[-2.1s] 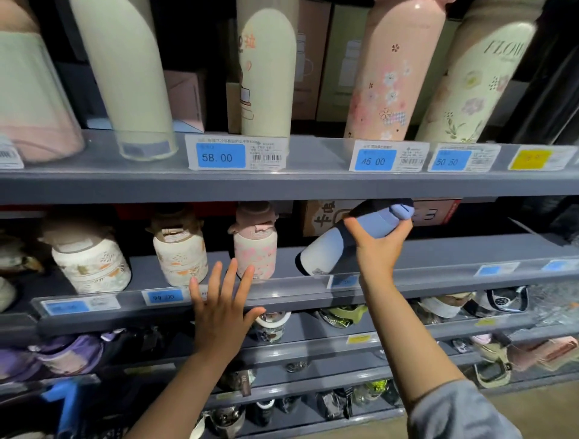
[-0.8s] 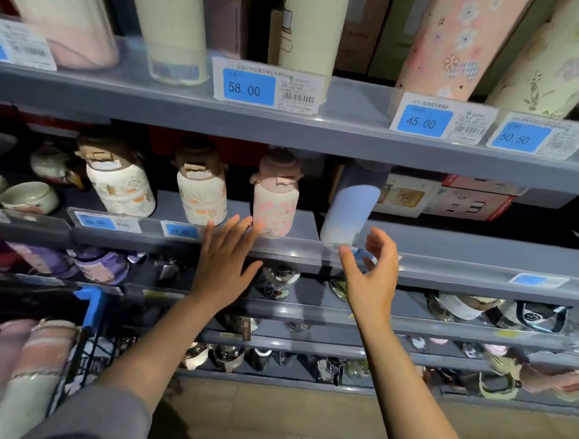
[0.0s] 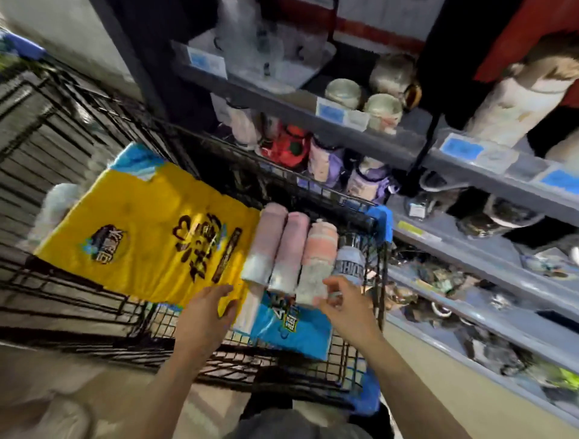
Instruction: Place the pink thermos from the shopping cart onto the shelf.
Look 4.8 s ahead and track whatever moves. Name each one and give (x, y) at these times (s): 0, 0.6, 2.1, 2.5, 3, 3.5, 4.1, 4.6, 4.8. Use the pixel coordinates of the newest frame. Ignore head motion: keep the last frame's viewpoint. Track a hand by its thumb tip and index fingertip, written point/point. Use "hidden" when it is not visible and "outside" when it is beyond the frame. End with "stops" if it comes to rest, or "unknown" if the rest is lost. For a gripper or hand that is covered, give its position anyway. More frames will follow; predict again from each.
pink-to-white gradient thermos: (289, 253) (289, 253) (278, 254) (391, 282) outside outside outside outside outside
pink-to-white gradient thermos: (265, 244) (263, 231) (216, 240) (308, 250) outside outside outside outside outside
left hand: (235, 307)/(232, 294) (283, 241)/(264, 228) (231, 262)/(206, 241) (324, 277)/(307, 245) outside outside outside outside outside
right hand: (313, 298)/(320, 284) (298, 255)/(313, 239) (258, 255)/(288, 241) (356, 287)/(404, 265) outside outside outside outside outside

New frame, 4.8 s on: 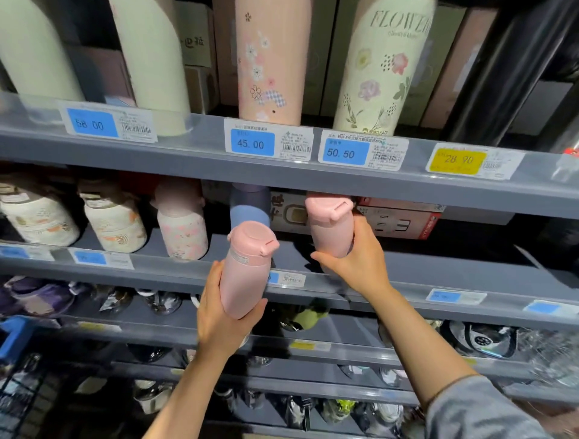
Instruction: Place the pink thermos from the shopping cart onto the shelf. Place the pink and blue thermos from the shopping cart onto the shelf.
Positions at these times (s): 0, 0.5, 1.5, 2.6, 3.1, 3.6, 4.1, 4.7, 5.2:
pink-to-white gradient thermos: (331, 231) (337, 232) (325, 241) stops
pink-to-white gradient thermos: (246, 276) (240, 278) (501, 328) (409, 242) stops
left hand: (264, 305)/(225, 260) (264, 307)/(224, 265) (447, 352)/(424, 283) (321, 293)/(294, 272) (320, 293)/(293, 274) (310, 307)/(297, 273) outside outside outside
right hand: (311, 255)/(338, 223) (307, 233)/(354, 228) (463, 336)/(510, 313) (388, 237)/(422, 233) (385, 230)/(425, 235) (400, 281)/(434, 260) (108, 428)/(114, 417) outside outside

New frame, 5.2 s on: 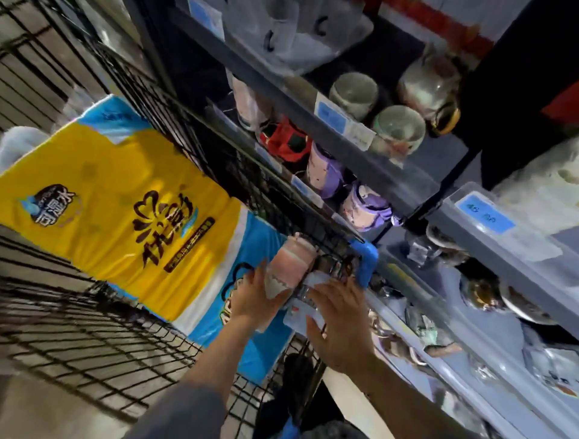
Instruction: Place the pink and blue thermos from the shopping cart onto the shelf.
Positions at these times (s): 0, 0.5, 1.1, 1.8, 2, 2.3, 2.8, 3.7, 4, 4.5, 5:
peach and cream flip-lid thermos: (284, 276) (269, 269) (220, 274) (219, 274) (217, 270) (214, 280) outside hidden hidden hidden hidden
light blue FASHION thermos with steel cap: (309, 299) (309, 299) (315, 289) (273, 296) (270, 297) (281, 343) outside hidden hidden hidden hidden
left hand: (291, 285)/(261, 255) (280, 289)/(255, 252) (234, 296)/(204, 259) (235, 293)/(201, 253) (231, 295)/(200, 249) (234, 309)/(206, 247) outside unknown
right hand: (308, 317)/(312, 299) (309, 315)/(310, 300) (289, 294)/(322, 264) (259, 295)/(297, 263) (251, 303)/(295, 271) (253, 349)/(313, 303) outside unknown

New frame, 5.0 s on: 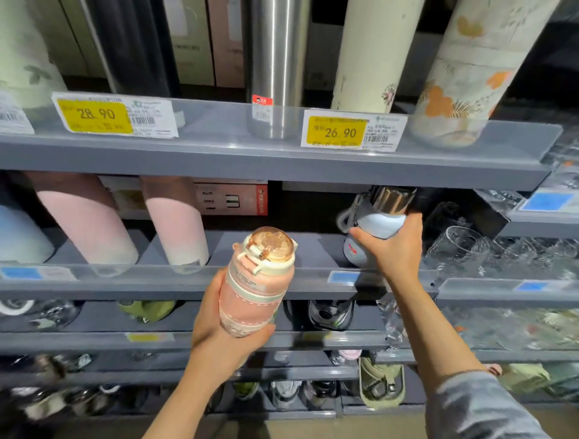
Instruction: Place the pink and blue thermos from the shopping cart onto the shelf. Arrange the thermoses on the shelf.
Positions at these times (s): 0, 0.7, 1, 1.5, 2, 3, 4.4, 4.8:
peach and cream flip-lid thermos: (255, 290) (290, 282) (363, 302) (334, 270) (246, 234) (257, 220) (241, 226) (241, 226)
light blue FASHION thermos with steel cap: (376, 228) (358, 225) (358, 225) (358, 225) (358, 225) (358, 225) (358, 225) hidden
left hand: (274, 327)/(247, 279) (307, 322)/(272, 258) (358, 337)/(338, 270) (217, 292)/(199, 261) (213, 293)/(196, 260) (213, 293)/(196, 262) outside/(2, 300) unknown
right hand: (351, 230)/(393, 216) (381, 250)/(429, 223) (336, 327)/(390, 275) (294, 289)/(338, 256) (238, 256)/(261, 193) (239, 212)/(257, 213) (100, 313)/(94, 296) outside

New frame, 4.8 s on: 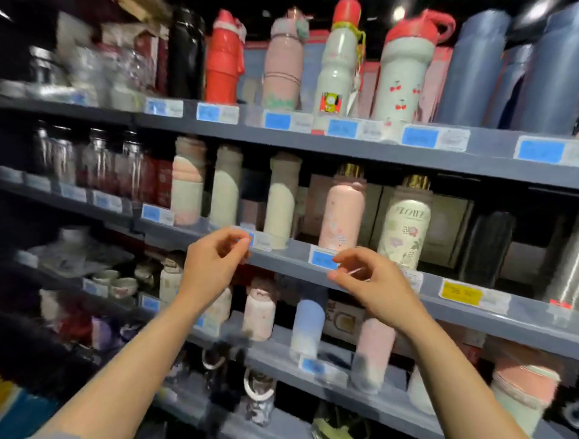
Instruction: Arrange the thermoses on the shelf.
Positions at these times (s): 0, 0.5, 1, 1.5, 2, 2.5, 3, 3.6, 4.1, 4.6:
black thermos with silver-rimmed lid: (185, 56) (185, 56) (175, 63) (177, 63) (163, 63) (186, 68) stops
red sports thermos: (224, 60) (224, 60) (224, 60) (224, 60) (224, 60) (225, 69) (228, 67) stops
pink Superior thermos with green lettering: (285, 63) (285, 63) (285, 63) (285, 63) (285, 63) (285, 63) (285, 63) (285, 63) (285, 63) (285, 76)
left hand: (247, 241)/(253, 244) (150, 110)/(150, 97) (145, 124)/(146, 107) (142, 123)/(149, 115) (155, 67)/(141, 40) (190, 81)/(173, 50) (192, 90)/(171, 47) (193, 90)/(173, 47) (241, 81)/(239, 58) (299, 99)/(271, 50)
right hand: (328, 275)/(331, 266) (178, 99)/(195, 80) (165, 84)/(177, 54) (166, 82)/(185, 33) (191, 72)/(215, 34) (208, 88)/(232, 48) (209, 94)/(238, 52) (203, 93)/(241, 60) (288, 79)/(314, 46) (309, 106)/(349, 56)

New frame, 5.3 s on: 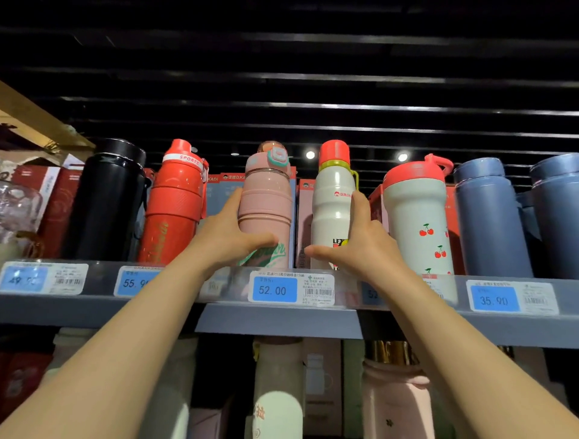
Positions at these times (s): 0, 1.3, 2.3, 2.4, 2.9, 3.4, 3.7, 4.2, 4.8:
white cherry-print thermos with red lid: (420, 226) (420, 226) (413, 219) (412, 220) (416, 222) (453, 228) stops
slate blue thermos with strap: (491, 222) (491, 222) (504, 219) (502, 219) (515, 219) (524, 222) stops
slate blue thermos with strap: (561, 217) (561, 217) (561, 217) (561, 217) (561, 217) (561, 217) (569, 219) (549, 222) outside
left hand: (278, 237)/(254, 188) (445, 228)/(415, 180) (454, 252)/(398, 190) (448, 252)/(398, 190) (444, 253)/(396, 192) (506, 248)/(465, 206) (547, 312)/(502, 278) (549, 309)/(503, 276) (534, 372)/(514, 325)
right hand: (303, 250)/(351, 192) (485, 225)/(521, 182) (473, 253)/(527, 193) (467, 254)/(524, 193) (481, 247)/(534, 190) outside (578, 254)/outside (531, 258)/(577, 214) outside

